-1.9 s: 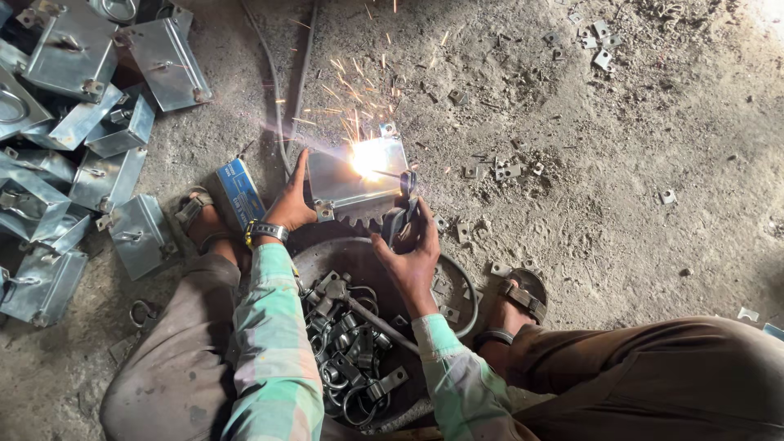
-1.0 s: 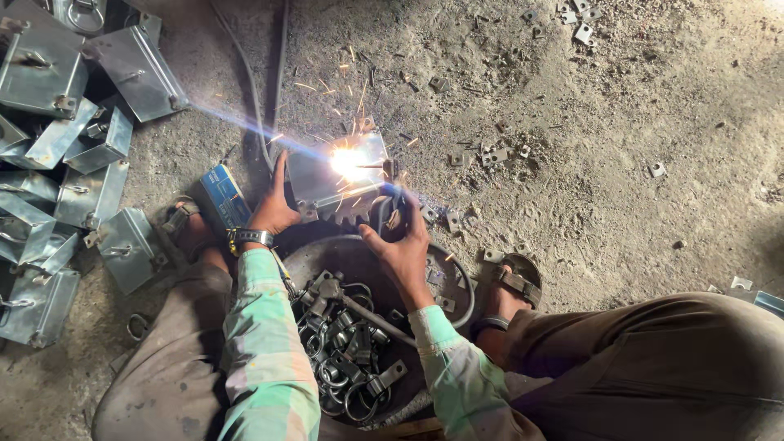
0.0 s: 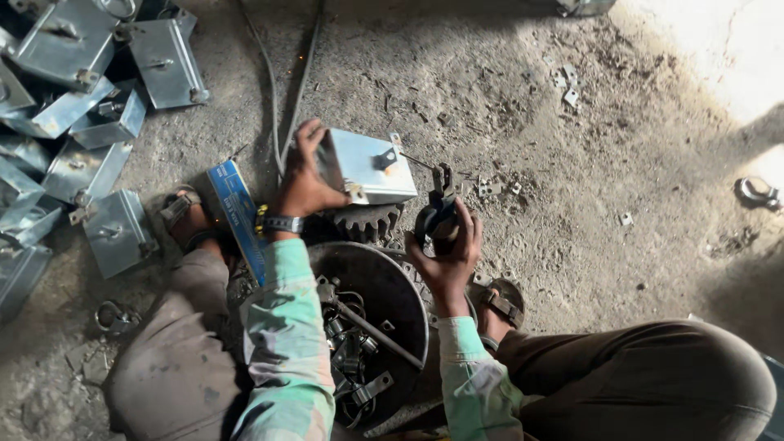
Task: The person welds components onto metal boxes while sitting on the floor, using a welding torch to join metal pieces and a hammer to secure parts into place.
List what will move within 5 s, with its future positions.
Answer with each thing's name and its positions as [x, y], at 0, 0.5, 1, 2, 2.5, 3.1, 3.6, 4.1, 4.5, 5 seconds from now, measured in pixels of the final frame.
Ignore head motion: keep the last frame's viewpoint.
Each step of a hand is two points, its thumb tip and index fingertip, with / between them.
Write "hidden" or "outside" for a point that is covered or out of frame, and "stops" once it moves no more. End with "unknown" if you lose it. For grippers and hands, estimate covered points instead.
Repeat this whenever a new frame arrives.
galvanized metal box: [369, 168] [382, 164] [379, 155] [382, 163] [383, 161] [384, 158] [386, 156] [387, 155] [384, 156] [380, 160]
welding electrode holder: [439, 206] [416, 200] [412, 202] [411, 203] [408, 203] [398, 205] [418, 197] [413, 204] [414, 201] [522, 194]
left hand: [351, 198]/[313, 121] [367, 190]/[336, 114] [369, 174]/[341, 106] [368, 193]/[338, 119] [369, 185]/[338, 118] [372, 179]/[336, 116] [366, 186]/[337, 114] [373, 183]/[339, 117] [368, 186]/[338, 117] [364, 192]/[321, 126]
right hand: [412, 237]/[459, 203] [403, 228]/[438, 189] [403, 226]/[428, 189] [399, 228]/[430, 199] [401, 228]/[430, 198] [394, 230]/[411, 195] [407, 220]/[439, 193] [404, 228]/[432, 194] [404, 227]/[433, 197] [502, 192]/[542, 196]

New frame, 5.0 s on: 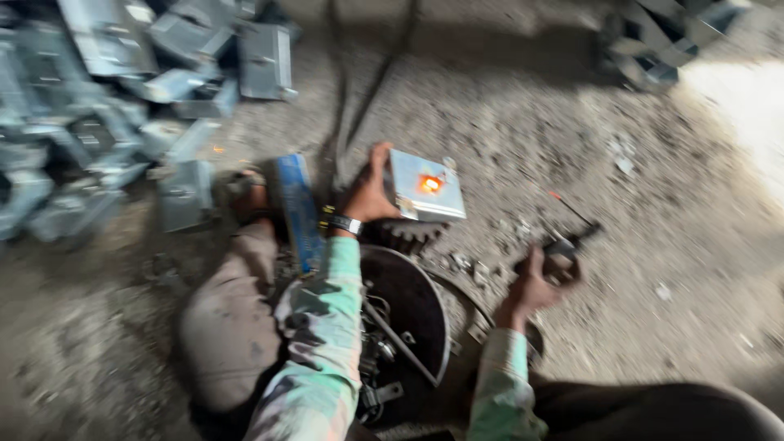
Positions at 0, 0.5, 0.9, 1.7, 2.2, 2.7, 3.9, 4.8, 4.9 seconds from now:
galvanized metal box: [425, 186] [406, 182] outside outside hidden hidden hidden hidden hidden
welding electrode holder: [564, 247] [567, 275] [561, 281] [474, 293] stops
galvanized metal box: hidden hidden hidden outside outside outside [401, 212] [393, 231] [393, 231]
left hand: [405, 211]/[386, 141] [410, 197]/[400, 133] [144, 99]/[77, 61] [280, 146]/[269, 107] unknown
right hand: [538, 243]/[574, 255] [546, 261]/[570, 281] [546, 270]/[564, 285] [541, 272]/[564, 276] outside [693, 439]/outside [413, 249]/[412, 249] [356, 366]/[353, 361] [359, 365]/[360, 360]

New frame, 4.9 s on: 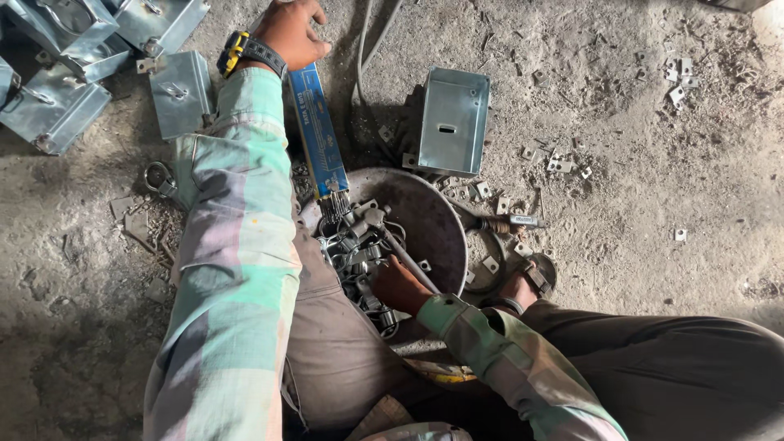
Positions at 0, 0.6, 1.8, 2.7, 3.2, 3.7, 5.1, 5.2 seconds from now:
metal ring latch: hidden hidden [502, 129] [510, 122] [459, 95] [454, 102] [444, 115] [440, 118]
ball-peen hammer: [394, 246] [394, 246] [394, 246] [394, 246] [382, 251] [402, 246] [529, 165] [523, 183]
left hand: [325, 45]/[319, 20] [332, 39]/[325, 13] [527, 86]/[514, 87] [521, 74]/[516, 84] [460, 64]/[457, 67] [454, 69]/[450, 72] [446, 126]/[442, 97] [439, 114]/[442, 84]
right hand: [380, 290]/[380, 285] [384, 262]/[387, 262] [472, 150]/[482, 161] [480, 142]/[491, 139] [386, 268]/[399, 251] [408, 266]/[420, 268] [502, 215]/[520, 200] [497, 228]/[512, 218]

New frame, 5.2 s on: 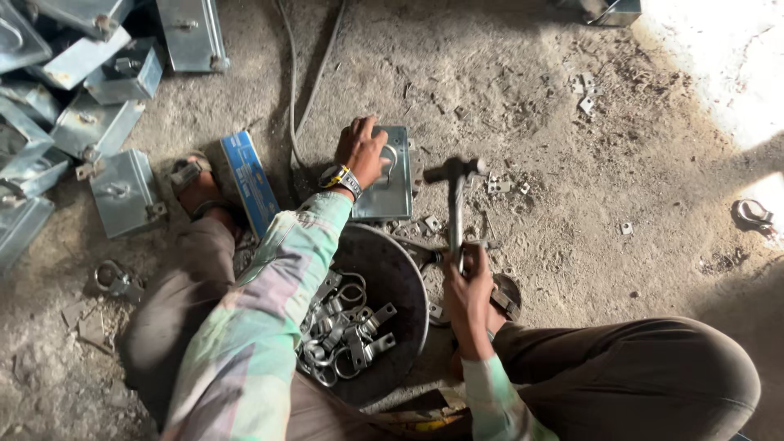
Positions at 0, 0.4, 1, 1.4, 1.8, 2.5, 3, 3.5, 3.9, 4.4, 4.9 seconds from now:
welding electrode holder: [436, 256] [436, 256] [436, 256] [436, 256] [436, 256] [464, 266] [485, 225] [480, 190] [477, 183] [476, 181] [492, 174]
galvanized metal box: [382, 175] [383, 175] [544, 244] [541, 267] [488, 239] [393, 177] [389, 164] [389, 164] [389, 164] [389, 156] [386, 154]
metal ring latch: [387, 163] [369, 171] [406, 186] [451, 203] [433, 200] [377, 171] [379, 162] [383, 165] [369, 157] [380, 154] [380, 149]
ball-peen hammer: [456, 211] [389, 296] [384, 312] stops
left hand: [385, 159]/[381, 133] [362, 151]/[363, 124] [434, 200]/[438, 177] [430, 265]/[457, 234] [436, 207]/[435, 192] [369, 160]/[379, 158] [370, 156]/[376, 153] [382, 158]/[379, 156] [362, 147]/[363, 147] [372, 148]/[372, 150] [371, 143]/[371, 147]
right hand: [449, 255]/[462, 244] [400, 333]/[412, 311] [479, 234]/[439, 225] [471, 254]/[460, 252] [452, 256]/[449, 236] [459, 256]/[454, 261] [438, 244]/[457, 234] [385, 233]/[445, 203] [385, 231]/[438, 202] [381, 231]/[435, 201] [387, 226]/[442, 200]

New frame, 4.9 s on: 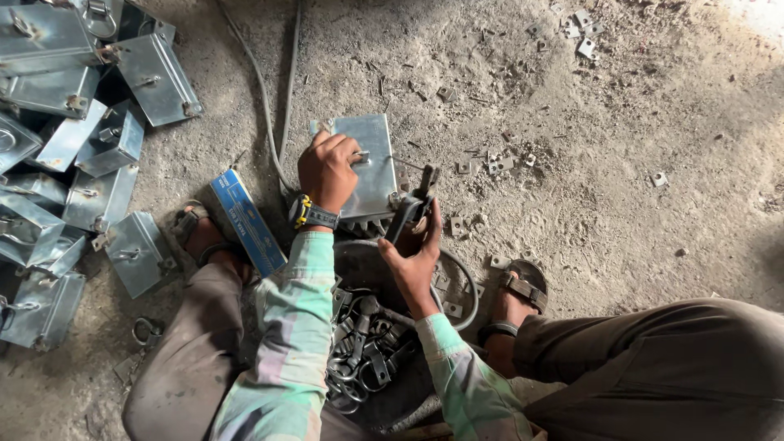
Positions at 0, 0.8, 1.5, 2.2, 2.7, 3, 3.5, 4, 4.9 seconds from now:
welding electrode holder: [414, 206] [470, 201] [405, 212] stops
right hand: [379, 241]/[434, 197] [426, 227]/[494, 197] [376, 249]/[425, 202] stops

